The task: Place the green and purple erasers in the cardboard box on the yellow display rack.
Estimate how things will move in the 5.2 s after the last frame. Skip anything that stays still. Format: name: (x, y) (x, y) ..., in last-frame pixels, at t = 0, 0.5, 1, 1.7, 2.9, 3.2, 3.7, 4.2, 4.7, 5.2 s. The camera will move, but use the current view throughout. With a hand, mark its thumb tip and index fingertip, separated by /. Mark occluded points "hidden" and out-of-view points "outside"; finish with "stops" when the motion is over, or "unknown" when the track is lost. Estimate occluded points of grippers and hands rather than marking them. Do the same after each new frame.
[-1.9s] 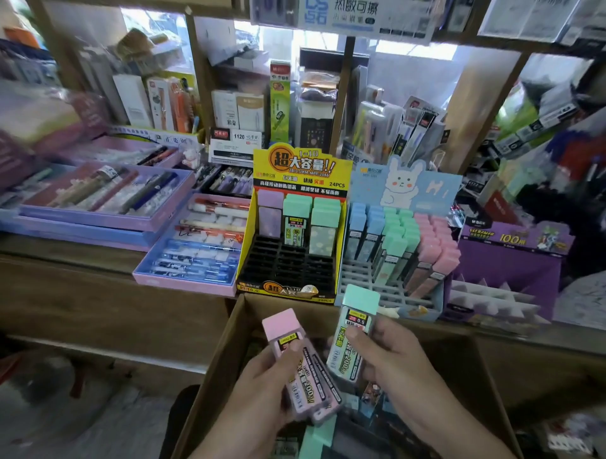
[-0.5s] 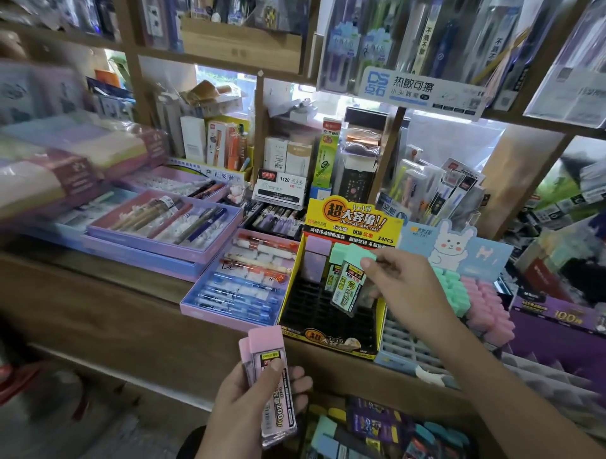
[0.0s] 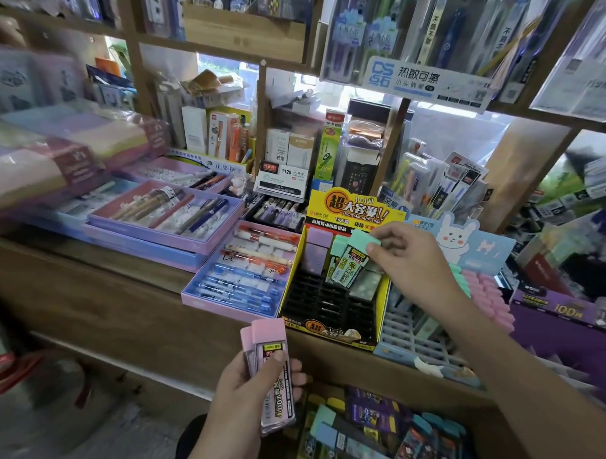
green-capped case with printed label: (352, 260) (342, 263) (339, 265) (344, 252) stops
pink-capped case with printed label: (275, 374) (274, 373) (273, 373) (282, 374) (354, 267) (349, 269) (345, 277) (339, 276) (353, 273) (353, 273)
pink-capped case with printed label: (252, 367) (252, 369) (251, 368) (259, 368) (275, 380) (275, 379) (274, 379) (274, 379) (284, 360) (332, 290)
left hand: (283, 363)/(284, 349) (283, 364)/(283, 349) (283, 362)/(283, 347) (293, 364)/(296, 354) (282, 354)/(297, 357) (282, 357)/(297, 360) (281, 355)/(296, 358) (279, 355)/(286, 345) (290, 340)/(297, 328) (336, 283)/(347, 265)
right hand: (367, 244)/(367, 238) (355, 253)/(352, 245) (353, 256)/(350, 249) (331, 300)/(324, 292) (371, 261)/(373, 254) (363, 258)/(365, 252) (357, 266)/(357, 257) (352, 268)/(347, 251) (384, 399)/(378, 386) (390, 447)/(391, 440)

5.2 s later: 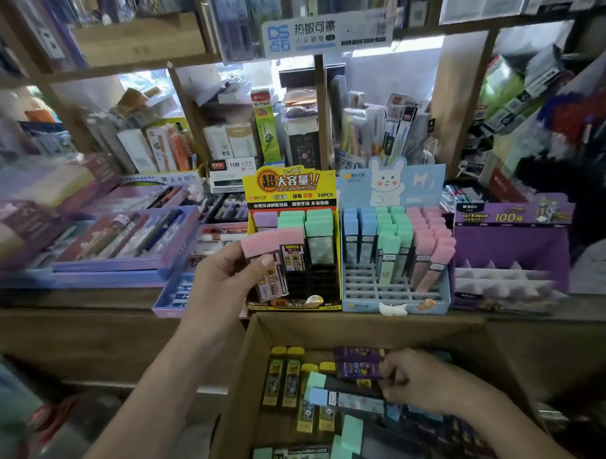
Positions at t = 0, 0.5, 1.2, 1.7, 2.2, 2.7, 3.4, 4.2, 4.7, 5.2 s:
pink-capped case with printed label: (265, 266) (286, 247) (288, 253) stops
green-capped case with dotted back: hidden hidden hidden hidden (380, 447) (380, 447) (365, 454) (328, 385) (312, 358) (300, 341)
green-capped case with dotted back: hidden hidden hidden hidden outside outside outside (308, 375) (299, 349) (280, 334)
green-capped case with dotted back: hidden hidden hidden hidden outside outside hidden hidden (296, 346) (270, 326)
left hand: (268, 258)/(272, 238) (281, 252)/(278, 237) (282, 255)/(281, 242) (286, 258)/(276, 255) (319, 347)/(314, 333) outside/(336, 424) outside/(337, 423) (325, 370)/(345, 365) (317, 340)/(328, 326) (290, 315)/(297, 314)
right hand: (377, 389)/(380, 382) (380, 387)/(383, 376) (381, 385)/(383, 372) (382, 386)/(384, 374) (374, 386)/(373, 372) outside/(372, 432) outside/(364, 445) (335, 403)/(328, 363) (325, 338)/(323, 317) (319, 302)/(322, 290)

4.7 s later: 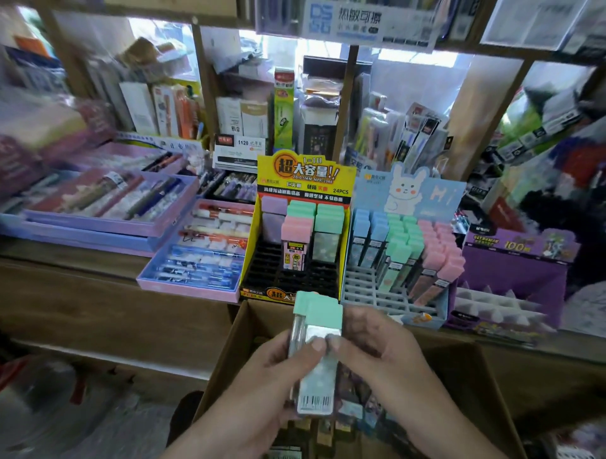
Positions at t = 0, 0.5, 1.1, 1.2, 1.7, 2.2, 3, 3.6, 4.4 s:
green-capped case with dotted back: (321, 358) (312, 341) (339, 238) (334, 235) (328, 243) (326, 245) (330, 231) stops
green-capped case with dotted back: (304, 345) (285, 327) (267, 321) (268, 323) (270, 324) (268, 323) (285, 318) (331, 255) (326, 249)
green-capped case with dotted back: (296, 341) (272, 316) (251, 309) (252, 310) (254, 311) (252, 307) (264, 308) (264, 316) (261, 316)
left hand: (322, 338)/(331, 325) (293, 308)/(301, 309) (269, 304)/(284, 305) (273, 306)/(285, 307) (270, 312)/(280, 306) (264, 313)/(279, 306) (284, 312)/(294, 303) (270, 309)/(286, 307) (268, 310)/(283, 308)
right hand: (327, 337)/(328, 315) (324, 299)/(328, 288) (355, 220)/(354, 210) (351, 218)/(348, 210) (336, 230)/(333, 222) (336, 227)/(333, 224) (301, 279)/(302, 272) (343, 236)/(345, 224) (338, 238)/(338, 227)

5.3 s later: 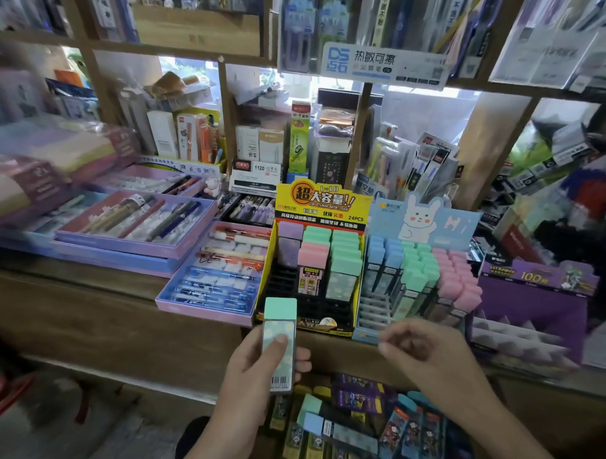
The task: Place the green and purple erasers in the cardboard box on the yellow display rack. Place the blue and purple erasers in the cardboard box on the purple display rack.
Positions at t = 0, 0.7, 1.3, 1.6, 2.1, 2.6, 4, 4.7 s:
green-capped case with dotted back: (278, 344) (323, 292) (334, 278) (344, 282) (341, 286) stops
green-capped case with printed label: hidden hidden hidden hidden outside outside outside (331, 409)
green-capped case with dark leads: hidden hidden hidden hidden hidden outside outside (365, 441)
purple case: hidden hidden hidden hidden hidden outside outside (381, 432)
left hand: (283, 334)/(292, 325) (326, 298)/(333, 286) (329, 285)/(325, 282) (333, 288)/(332, 283) (332, 290)/(327, 289) (329, 380)/(339, 373) outside (341, 401)/(334, 405)
right hand: (381, 350)/(378, 347) (383, 438)/(384, 431) (390, 435)/(391, 428) (390, 434)/(391, 428) (390, 435)/(392, 429) (381, 438)/(380, 433) outside (377, 422)/(358, 405)

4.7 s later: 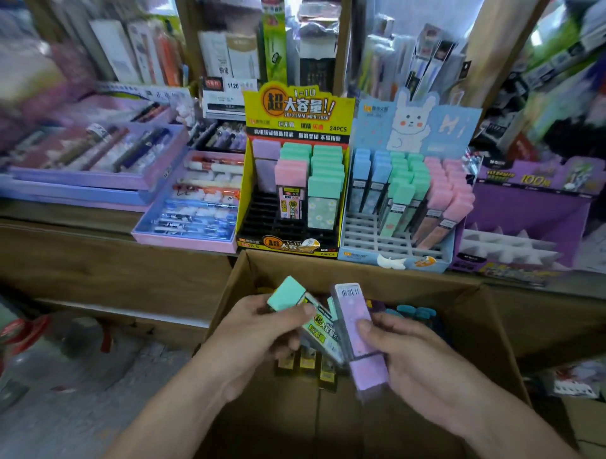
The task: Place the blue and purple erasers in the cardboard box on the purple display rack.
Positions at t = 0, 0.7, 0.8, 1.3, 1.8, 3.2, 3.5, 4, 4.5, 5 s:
green-capped case with printed label: (309, 319) (282, 289) (282, 288) (222, 264) (195, 259) (186, 258) (184, 258) (186, 257) (214, 255) (228, 262)
green-capped case with dark leads: (347, 345) (305, 339) (304, 340) (247, 306) (222, 294) (216, 292) (214, 292) (218, 290) (238, 292) (261, 270)
purple case: (360, 336) (323, 317) (323, 315) (327, 256) (271, 169) (263, 168) stops
left hand: (319, 312)/(314, 317) (320, 319)/(326, 293) (314, 316)/(322, 293) (253, 282)/(259, 268) (225, 278)/(230, 260) (220, 283)/(228, 261) (220, 283)/(226, 260) (222, 278)/(229, 260) (241, 279)/(250, 262) (248, 282)/(268, 275)
right hand: (357, 329)/(341, 316) (318, 305)/(310, 317) (317, 302)/(310, 313) (330, 260)/(322, 262) (274, 146)/(278, 142) (260, 145)/(258, 138) (264, 150)/(262, 147) (267, 139)/(262, 144) (257, 243)/(256, 237) (294, 238)/(283, 231)

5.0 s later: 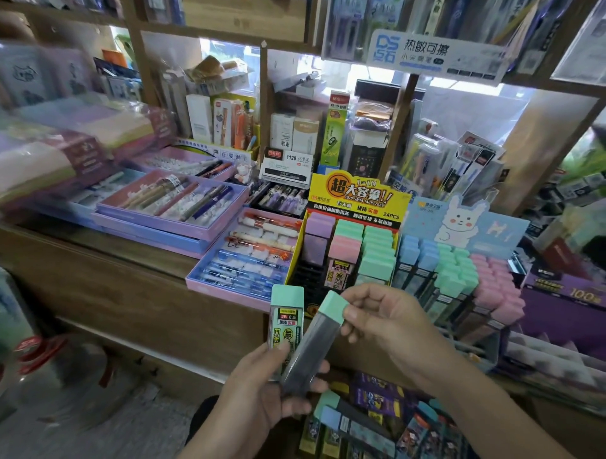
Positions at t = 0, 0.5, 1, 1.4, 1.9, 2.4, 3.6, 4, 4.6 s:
green-capped case with printed label: (285, 331) (280, 332) (282, 334) (280, 335) (280, 336) (281, 336) (324, 309) (323, 274) (329, 263)
green-capped case with dark leads: (313, 344) (328, 354) (359, 332) (401, 273) (377, 284) (370, 289) (374, 292) stops
left hand: (303, 356)/(316, 349) (316, 370)/(307, 351) (300, 351)/(307, 346) (294, 348)/(305, 345) (293, 349)/(304, 344) (293, 348)/(303, 343) (329, 324)/(339, 304) (330, 288)/(340, 276) (330, 269)/(336, 252)
right hand: (345, 315)/(336, 306) (354, 306)/(338, 312) (384, 309)/(376, 291) (425, 264)/(423, 249) (395, 277)/(390, 261) (386, 280)/(383, 273) (406, 434)/(408, 433) (393, 422)/(389, 415) (396, 423)/(390, 414)

